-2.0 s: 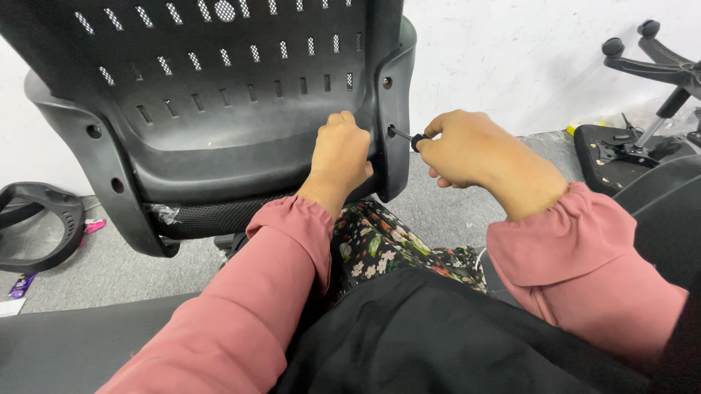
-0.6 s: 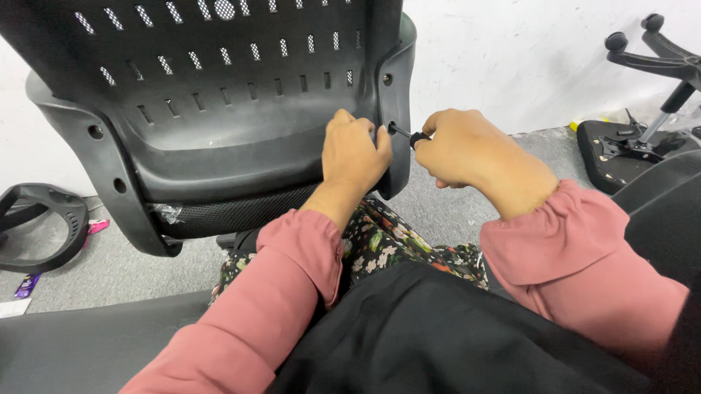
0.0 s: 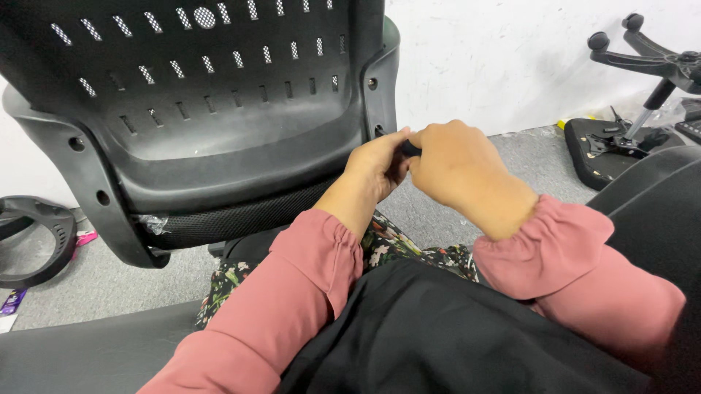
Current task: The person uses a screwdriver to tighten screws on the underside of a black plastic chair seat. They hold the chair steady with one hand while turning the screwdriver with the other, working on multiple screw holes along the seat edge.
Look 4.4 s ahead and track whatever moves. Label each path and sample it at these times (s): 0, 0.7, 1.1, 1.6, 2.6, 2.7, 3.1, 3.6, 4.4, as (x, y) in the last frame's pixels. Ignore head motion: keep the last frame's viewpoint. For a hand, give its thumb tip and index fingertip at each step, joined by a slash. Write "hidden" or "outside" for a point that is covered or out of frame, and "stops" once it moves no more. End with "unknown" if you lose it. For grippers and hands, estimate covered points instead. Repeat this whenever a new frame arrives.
black-handled screwdriver: (411, 148) (422, 154) (406, 168) (422, 153) (408, 149) (407, 152) (410, 160) (404, 149) (424, 158)
left hand: (407, 127)/(405, 143) (402, 130)/(402, 139) (395, 133)/(399, 146) (369, 145)/(361, 130) (353, 167)/(334, 126) (353, 167)/(334, 126) (350, 168)/(332, 127) (396, 132)/(397, 142) (404, 133)/(400, 143)
right hand: (409, 165)/(418, 153) (430, 135)/(412, 152) (400, 166)/(404, 149) (433, 141)/(416, 155) (410, 152)/(402, 138) (415, 166)/(409, 154) (408, 172)/(401, 151) (409, 154)/(418, 147) (431, 148)/(420, 155)

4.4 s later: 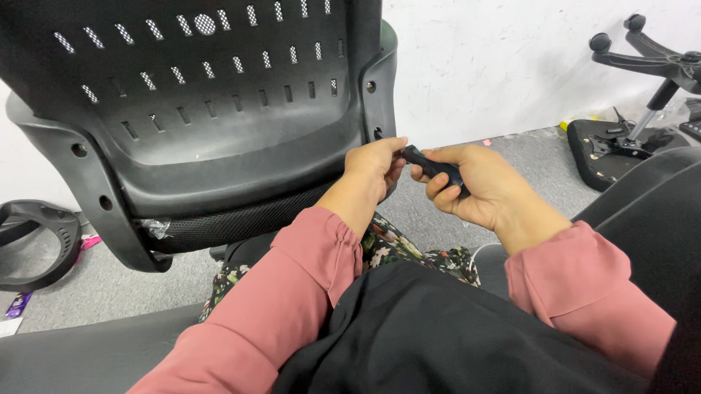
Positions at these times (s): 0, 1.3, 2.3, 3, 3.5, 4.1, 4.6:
black-handled screwdriver: (424, 162) (424, 158) (402, 161) (413, 158) (406, 166) (414, 160) (423, 180)
left hand: (404, 138)/(400, 147) (398, 134)/(397, 143) (388, 126)/(388, 141) (398, 131)/(409, 145) (395, 134)/(407, 146) (390, 136)/(403, 146) (393, 141)/(404, 152)
right hand: (431, 153)/(420, 159) (428, 139)/(404, 158) (389, 144)/(382, 152) (390, 163)/(408, 135) (379, 171)/(405, 134) (386, 154)/(399, 137) (407, 142)/(397, 153)

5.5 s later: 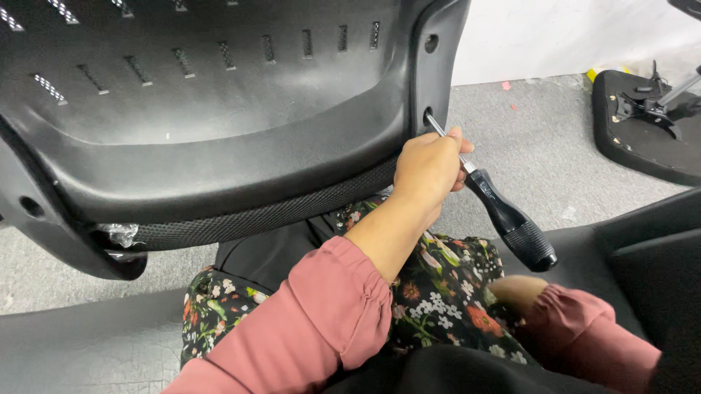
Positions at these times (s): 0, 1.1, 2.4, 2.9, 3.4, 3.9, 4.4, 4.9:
black-handled screwdriver: (489, 195) (495, 196) (531, 194) (514, 196) (500, 190) (526, 183) (517, 191) (528, 204)
left hand: (457, 131)/(469, 152) (455, 134)/(468, 146) (412, 117)/(402, 119) (378, 192)/(327, 125) (380, 192)/(340, 133) (381, 191)/(342, 133) (380, 190)/(341, 136) (398, 173)/(369, 149)
right hand: (463, 198)/(459, 192) (472, 193)/(462, 205) (545, 176)/(502, 184) (521, 193)/(500, 186) (502, 217)/(499, 154) (589, 180)/(525, 195) (520, 210)/(512, 186) (561, 182)/(519, 188)

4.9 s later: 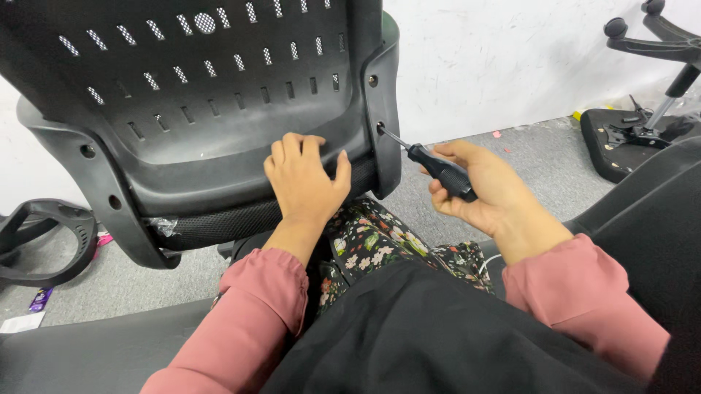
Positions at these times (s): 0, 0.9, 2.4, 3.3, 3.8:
black-handled screwdriver: (429, 163) (416, 160) (416, 159) (422, 164) (416, 154)
left hand: (343, 156)/(323, 143) (392, 179)/(360, 125) (373, 179)/(358, 123) (368, 183)/(358, 123) (367, 184)/(358, 123)
right hand: (439, 141)/(426, 155) (417, 166)/(418, 154) (418, 165)/(417, 158) (430, 155)/(416, 158) (422, 164)/(424, 145)

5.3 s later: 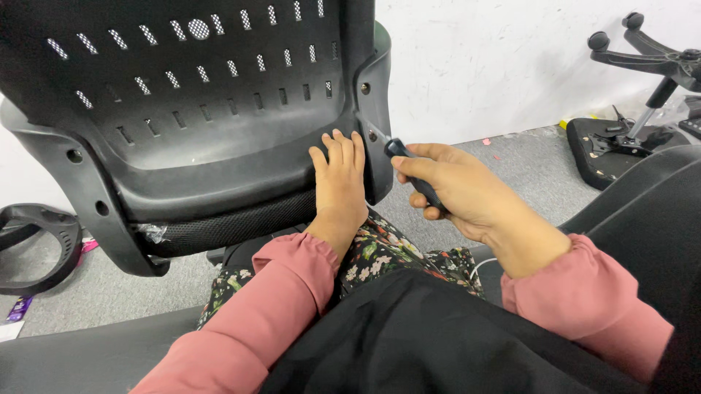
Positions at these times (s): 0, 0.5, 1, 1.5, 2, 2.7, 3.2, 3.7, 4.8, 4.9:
black-handled screwdriver: (401, 156) (385, 121) (417, 171) (417, 167) (416, 170) (413, 174) (421, 174) (433, 164) (418, 164) (418, 164)
left hand: (356, 183)/(352, 129) (365, 196)/(360, 150) (362, 178)/(359, 134) (365, 188)/(362, 133) (361, 126)/(358, 124) (344, 116)/(350, 124) (336, 130)/(314, 122) (340, 192)/(324, 132) (346, 197)/(337, 132) (347, 197)/(337, 131)
right hand: (401, 163)/(401, 159) (382, 134)/(379, 137) (424, 178)/(420, 165) (423, 170)/(416, 155) (435, 175)/(412, 158) (436, 183)/(410, 163) (442, 185)/(422, 164) (452, 168)/(434, 152) (435, 158)/(416, 156) (434, 157)/(417, 157)

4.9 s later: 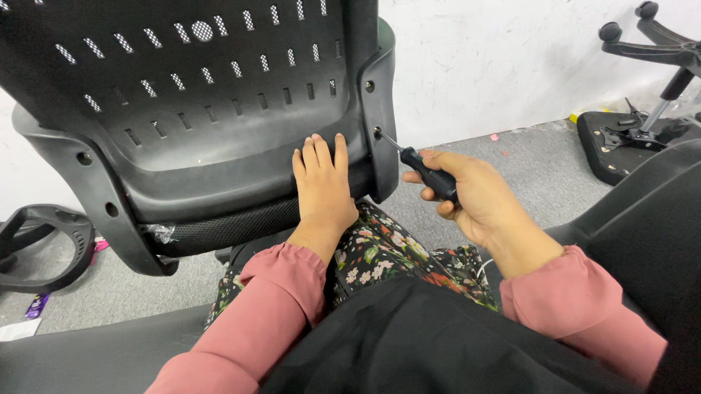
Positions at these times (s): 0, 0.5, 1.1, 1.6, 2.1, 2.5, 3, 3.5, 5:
left hand: (348, 199)/(336, 134) (348, 199)/(335, 134) (349, 196)/(334, 134) (398, 135)/(403, 151) (398, 135)/(407, 145) (356, 136)/(328, 105) (352, 163)/(327, 125) (351, 171)/(327, 126) (350, 170)/(328, 126)
right hand: (433, 158)/(416, 158) (419, 181)/(410, 163) (412, 182)/(406, 162) (408, 177)/(401, 153) (438, 152)/(411, 170) (421, 165)/(416, 177) (408, 175)/(417, 177) (432, 150)/(419, 165) (418, 174)/(414, 166)

